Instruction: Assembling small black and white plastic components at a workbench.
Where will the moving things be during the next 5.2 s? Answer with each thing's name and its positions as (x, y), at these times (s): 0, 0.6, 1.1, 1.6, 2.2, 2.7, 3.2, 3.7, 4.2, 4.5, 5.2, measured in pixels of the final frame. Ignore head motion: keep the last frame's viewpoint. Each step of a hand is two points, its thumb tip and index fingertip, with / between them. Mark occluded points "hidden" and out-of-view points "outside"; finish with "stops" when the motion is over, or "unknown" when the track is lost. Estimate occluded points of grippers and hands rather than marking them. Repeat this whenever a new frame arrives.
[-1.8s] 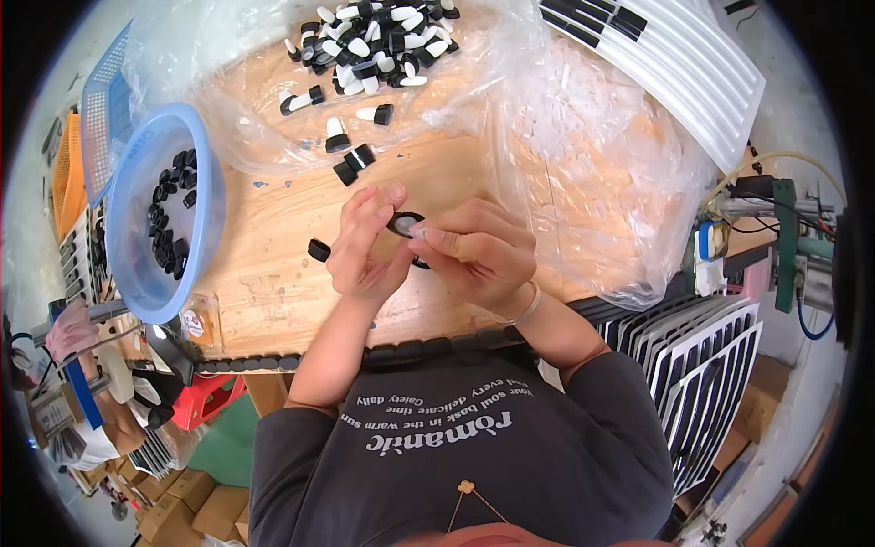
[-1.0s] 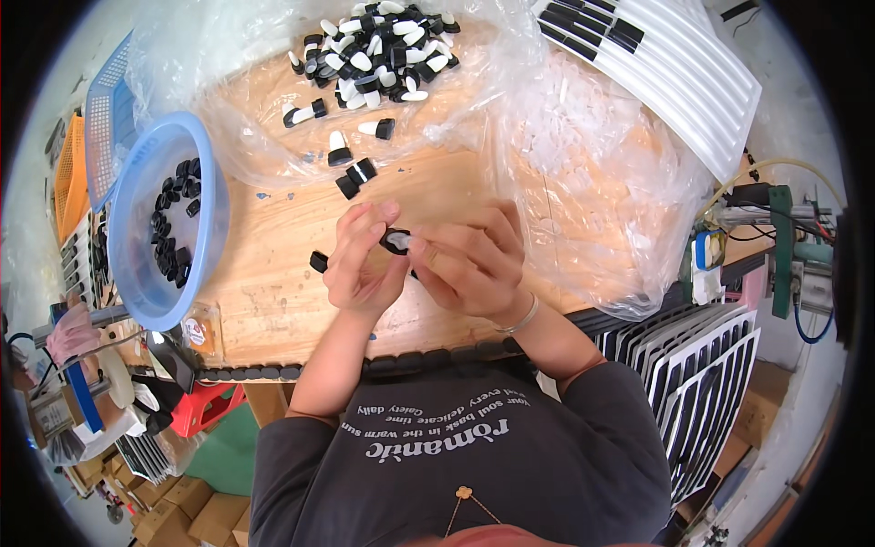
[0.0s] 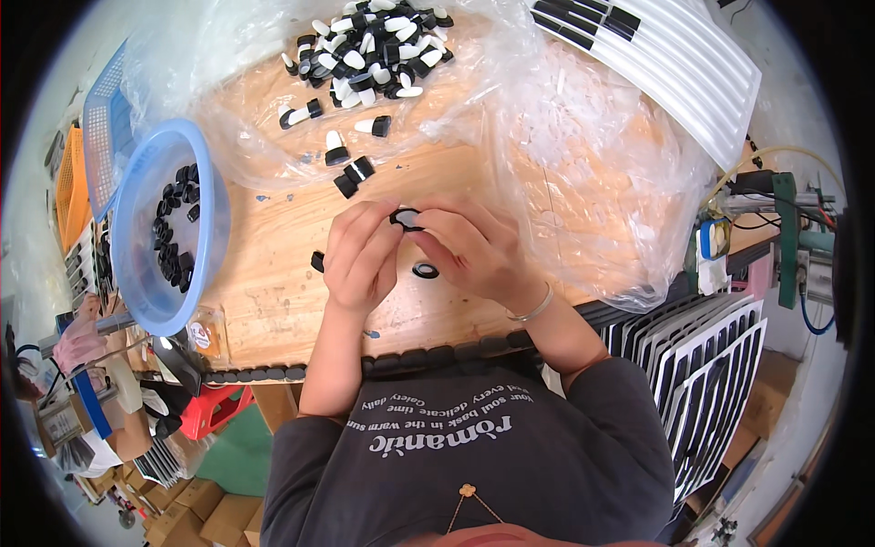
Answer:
black cap with white tip: (406, 219) (406, 221) (402, 223) (408, 228) (417, 238) (413, 226) (391, 210) (363, 198) (387, 206) (397, 212) (394, 218)
black oval cap: (425, 269) (425, 269) (425, 269) (425, 269) (425, 269) (425, 269) (425, 269) (422, 235) (443, 196) (451, 187) (438, 231)
left hand: (398, 227)/(393, 216) (398, 231)/(393, 224) (401, 234)/(403, 226) (397, 233)/(382, 208) (408, 240)/(407, 225) (410, 230)/(396, 208) (397, 214)/(376, 193) (369, 210)/(343, 180) (391, 218)/(372, 185) (399, 226)/(386, 195) (400, 230)/(387, 202)
right hand: (420, 230)/(423, 218) (421, 237)/(427, 226) (421, 243)/(421, 223) (421, 242)/(419, 229) (422, 247)/(420, 233) (422, 226)/(412, 219) (416, 224)/(407, 215) (421, 250)/(417, 227) (452, 195)/(440, 167) (457, 193)/(452, 158) (579, 167)/(582, 165)

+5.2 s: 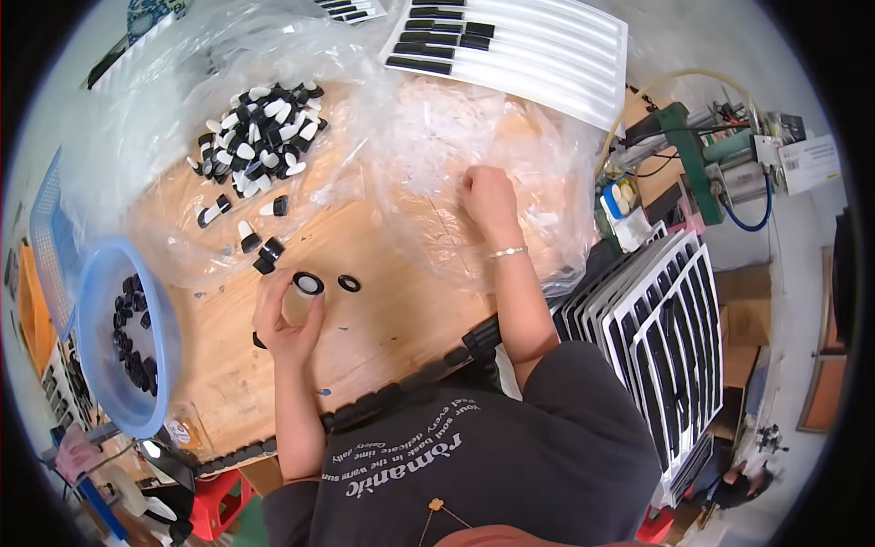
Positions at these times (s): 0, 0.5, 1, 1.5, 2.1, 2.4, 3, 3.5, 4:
black cap with white tip: (308, 283) (334, 275) (338, 281) (349, 287) (349, 256) (346, 269) hidden hidden hidden
black plastic cap: (258, 339) (258, 339) (258, 339) (258, 339) (258, 339) (258, 339) (258, 339) (299, 336) hidden
black cap with white tip: (272, 249) (272, 249) (272, 249) (272, 249) (272, 249) (272, 249) (271, 250) (287, 251) (308, 252)
black cap with short white tip: (264, 264) (264, 264) (264, 264) (264, 264) (264, 264) (264, 264) (264, 264) (283, 274) hidden
small translucent insert: hidden (354, 256) (346, 274) hidden hidden hidden hidden hidden hidden
left hand: (316, 292)/(296, 271) (336, 285)/(320, 264) (349, 292)/(332, 266) (352, 299)/(343, 269) (337, 278)/(340, 277) (332, 279)/(338, 284) (226, 309)/(216, 301) (309, 340)/(297, 317) (313, 259)/(302, 236)
right hand: (467, 184)/(469, 181) (362, 250)/(361, 247) (353, 270)/(356, 268) (350, 281)/(349, 269) (347, 248)/(343, 248) (344, 257)/(340, 255) (293, 236)/(285, 229) (296, 272)/(281, 272) (330, 260)/(323, 243)

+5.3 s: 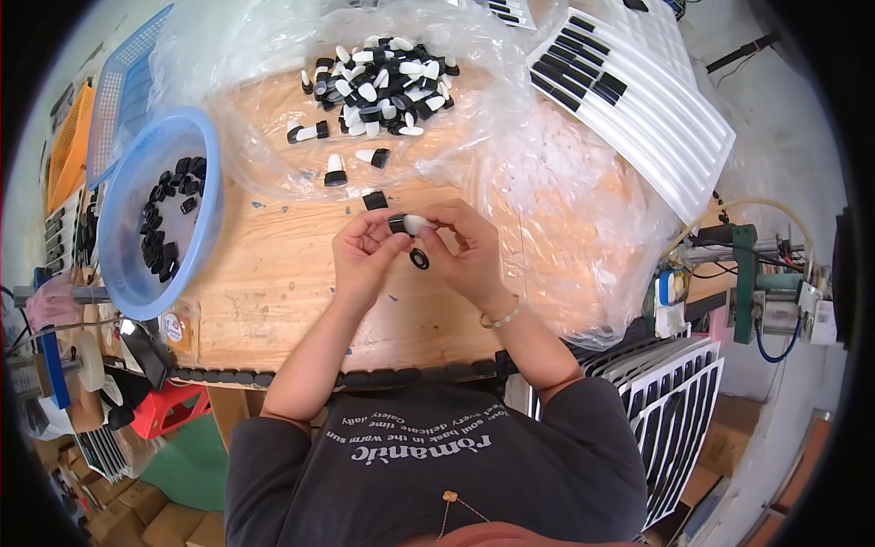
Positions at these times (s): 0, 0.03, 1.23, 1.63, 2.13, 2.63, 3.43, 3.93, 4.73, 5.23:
black cap with white tip: (402, 224) (401, 224) (411, 229) (414, 233) (414, 235) (412, 236) (411, 239) (418, 240) stops
left hand: (402, 237)/(394, 211) (403, 238)/(394, 212) (405, 245)/(393, 221) (404, 248)/(396, 226) (399, 243)/(403, 236) (396, 239)/(397, 237) (390, 234)/(391, 228) (396, 241)/(400, 235) (392, 246)/(398, 235) (400, 246)/(406, 223)
right hand: (426, 231)/(424, 215) (425, 232)/(423, 216) (419, 246)/(419, 224) (423, 249)/(428, 233) (422, 248)/(432, 242) (411, 254)/(425, 214) (414, 253)/(426, 237) (415, 252)/(427, 241) (414, 255)/(424, 243) (414, 259)/(417, 248)

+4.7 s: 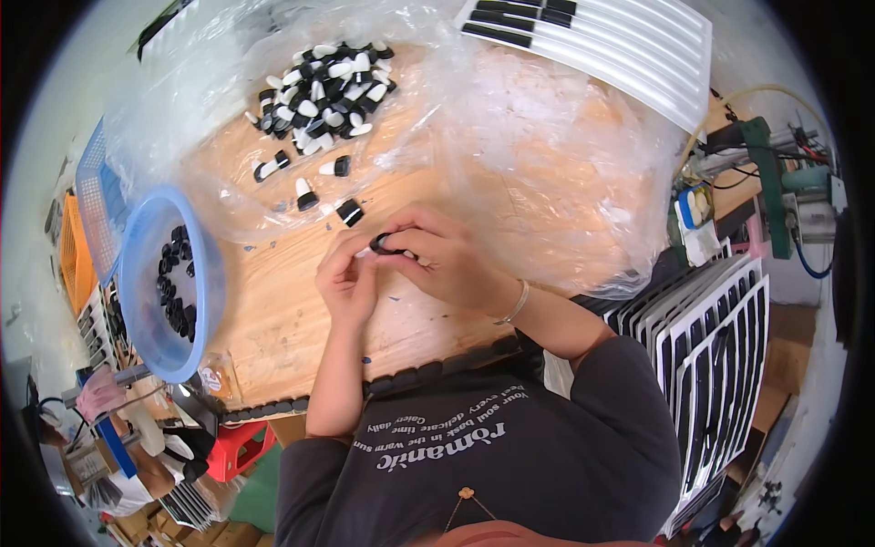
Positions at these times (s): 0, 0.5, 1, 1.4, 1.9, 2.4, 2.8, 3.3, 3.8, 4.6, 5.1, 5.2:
black cap with white tip: (384, 245) (383, 243) (337, 233) (357, 238) (378, 242) (375, 244) (372, 244) (388, 247) (389, 246) (364, 239) stops
small translucent insert: hidden hidden hidden hidden (393, 231) (383, 244) (372, 245) hidden hidden hidden hidden hidden
left hand: (373, 250)/(373, 239) (378, 249)/(369, 228) (349, 240)/(324, 218) (365, 248)/(341, 220) (383, 249)/(357, 229) (375, 252)/(357, 230) (374, 252)/(357, 231) (389, 250)/(372, 227) (393, 253)/(377, 228) (378, 248)/(354, 221) stops
right hand: (387, 257)/(392, 243) (388, 261)/(388, 249) (503, 147)/(498, 136) (602, 164)/(603, 161) (400, 235)/(410, 227) (393, 246)/(397, 246) (386, 254)/(381, 238) (390, 246)/(374, 234) (386, 243)/(377, 233) (458, 188)/(455, 182) (527, 161)/(531, 161) (519, 161)/(520, 158)

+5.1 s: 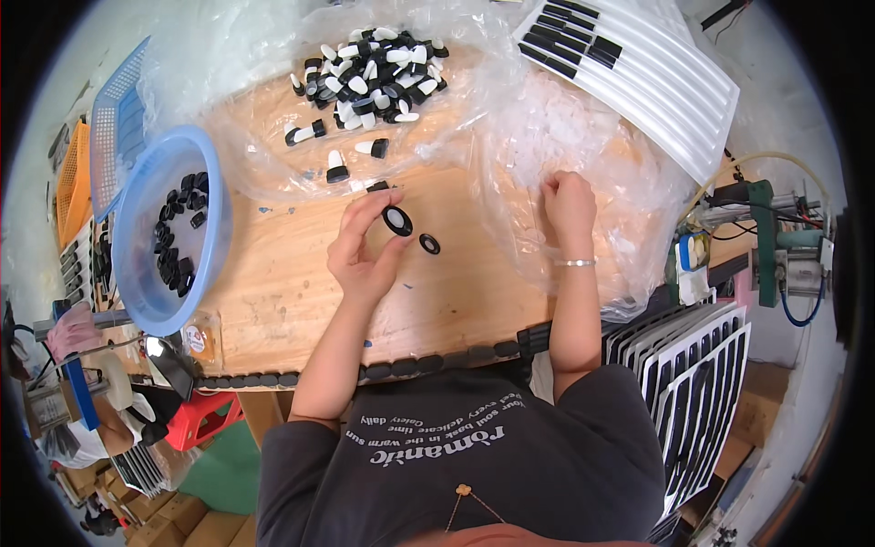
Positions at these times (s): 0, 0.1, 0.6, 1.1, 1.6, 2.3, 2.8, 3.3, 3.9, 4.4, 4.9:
black plastic cap: hidden hidden hidden hidden hidden hidden (369, 279) (381, 272) (392, 235) (410, 224) (407, 231)
black cap with white tip: (398, 220) (400, 218) (423, 224) (426, 233) (428, 216) (433, 211) (402, 91) hidden hidden hidden hidden
left hand: (406, 232)/(388, 196) (407, 232)/(392, 197) (421, 236)/(419, 209) (431, 246)/(426, 216) (424, 228)/(417, 198) (408, 213)/(415, 213) (375, 236)/(369, 206) (380, 283)/(384, 258) (382, 246)/(391, 227) (410, 238)/(407, 211) (416, 246)/(408, 220)
right hand: (550, 182)/(552, 183) (544, 180)/(545, 177) (438, 235)/(439, 232) (429, 231)/(438, 225) (432, 221)/(430, 203) (441, 210)/(440, 195) (433, 112)/(437, 92) (533, 162)/(531, 159) (607, 131)/(608, 125) (519, 169)/(521, 133) (426, 239)/(417, 227)

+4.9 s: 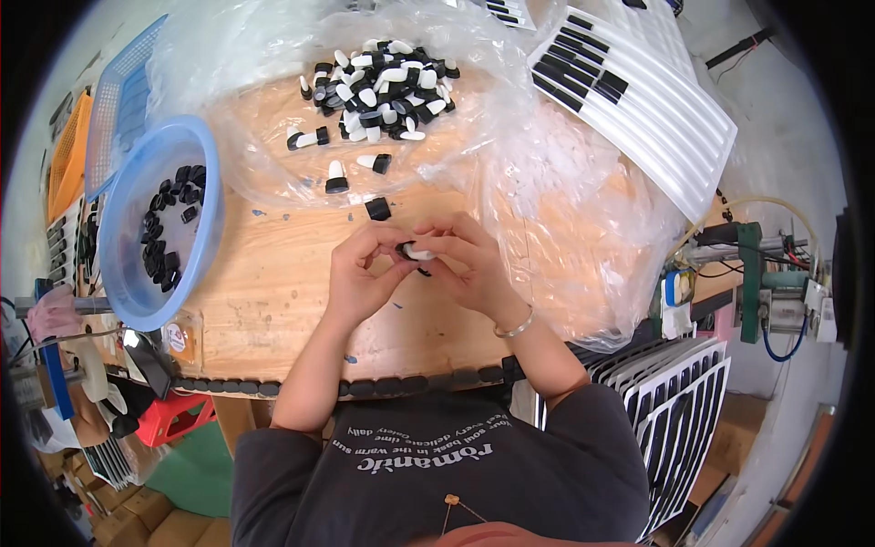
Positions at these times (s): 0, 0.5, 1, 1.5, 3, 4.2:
black plastic cap: (407, 252) (416, 245) (416, 243) (442, 227) (422, 247) (427, 246)
white plastic tip: (422, 254) (436, 250) (434, 250) (461, 234) (397, 253) hidden
left hand: (412, 266)/(408, 240) (408, 254)/(410, 238) (406, 253)/(409, 242) (395, 244)/(397, 242) (403, 257)/(400, 248) (417, 256)/(416, 232)
right hand: (424, 260)/(418, 248) (431, 258)/(424, 244) (429, 255)/(423, 243) (442, 245)/(438, 228) (430, 262)/(429, 250) (421, 265)/(423, 250)

